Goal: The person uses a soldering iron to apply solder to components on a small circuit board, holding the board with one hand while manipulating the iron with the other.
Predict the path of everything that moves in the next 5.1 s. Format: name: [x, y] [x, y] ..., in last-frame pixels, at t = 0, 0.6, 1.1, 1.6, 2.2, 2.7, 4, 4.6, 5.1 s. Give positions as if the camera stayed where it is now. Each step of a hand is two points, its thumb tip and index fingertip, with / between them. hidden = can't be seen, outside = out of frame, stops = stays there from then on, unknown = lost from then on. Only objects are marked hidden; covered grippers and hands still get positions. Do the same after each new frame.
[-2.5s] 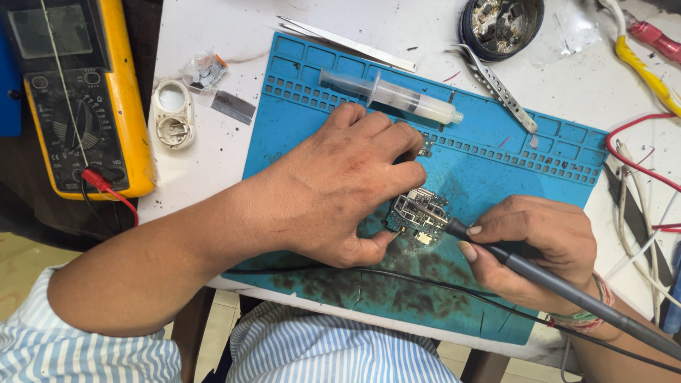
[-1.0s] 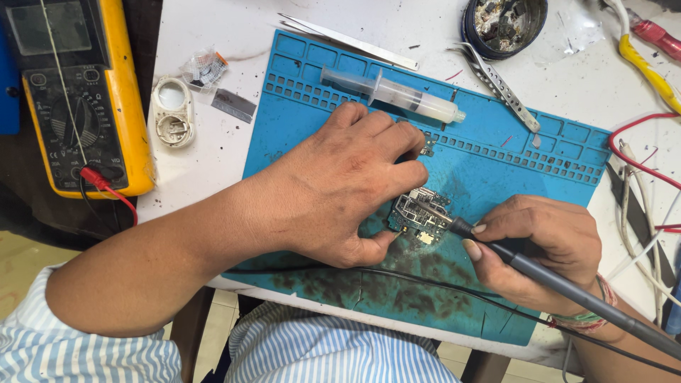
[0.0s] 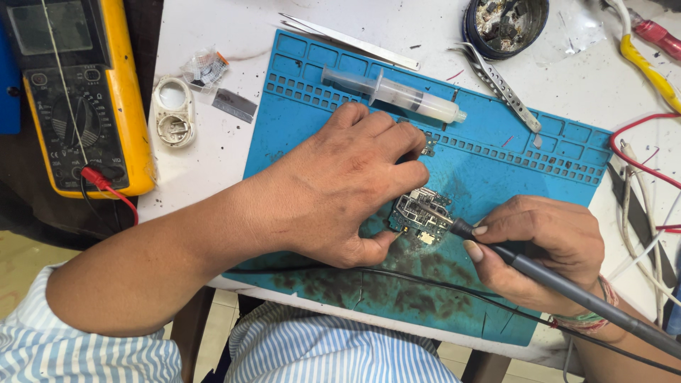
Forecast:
grey-handled soldering iron: [537, 271] [538, 272] [538, 272] [539, 271] [542, 272] [547, 272] [629, 231] [539, 276] [535, 273]
small circuit board: [420, 216] [421, 215] [421, 216] [420, 216] [421, 216] [420, 215] [418, 204] [417, 198] [417, 198]
left hand: [383, 240]/[410, 180] [383, 239]/[409, 180] [382, 240]/[408, 180] [382, 240]/[408, 180] [382, 241]/[409, 181] [382, 240]/[411, 180] [392, 240]/[413, 162] stops
right hand: [472, 241]/[487, 232] [472, 239]/[488, 231] [475, 242]/[490, 233] [475, 241]/[490, 233] [476, 241]/[492, 232] [480, 240]/[496, 233] [605, 194]/[589, 195] [472, 241]/[486, 240] [466, 241]/[482, 237]

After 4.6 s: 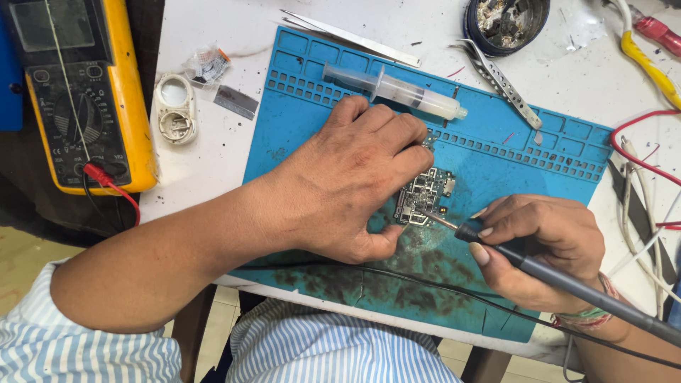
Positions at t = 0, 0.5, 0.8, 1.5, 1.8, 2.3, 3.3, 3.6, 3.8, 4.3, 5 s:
grey-handled soldering iron: [546, 273] [542, 271] [541, 270] [544, 267] [544, 267] [544, 269] [541, 270] [542, 268] [541, 270] [544, 270] [616, 240]
right hand: [479, 239]/[493, 238] [473, 239]/[489, 235] [473, 240]/[490, 235] [476, 235]/[491, 230] [477, 234]/[491, 231] [477, 234]/[493, 232] [476, 238]/[490, 234] [474, 238]/[490, 233] [473, 236]/[490, 233] [475, 239]/[492, 234] [571, 206]/[579, 196]

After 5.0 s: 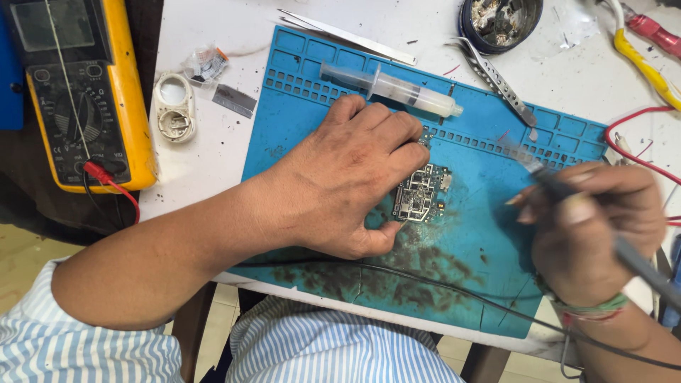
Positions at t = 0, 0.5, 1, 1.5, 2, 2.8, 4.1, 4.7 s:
grey-handled soldering iron: [606, 234] [607, 221] [627, 238] [571, 252] [546, 265] stops
left hand: [390, 230]/[417, 154] [394, 231]/[417, 153] [385, 235]/[438, 167] [390, 228]/[411, 162] [390, 227]/[409, 178] stops
right hand: [563, 202]/[571, 192] [581, 187]/[572, 184] [583, 211]/[590, 218] [498, 232]/[509, 225] [477, 235]/[492, 230] [475, 233]/[490, 227] stops

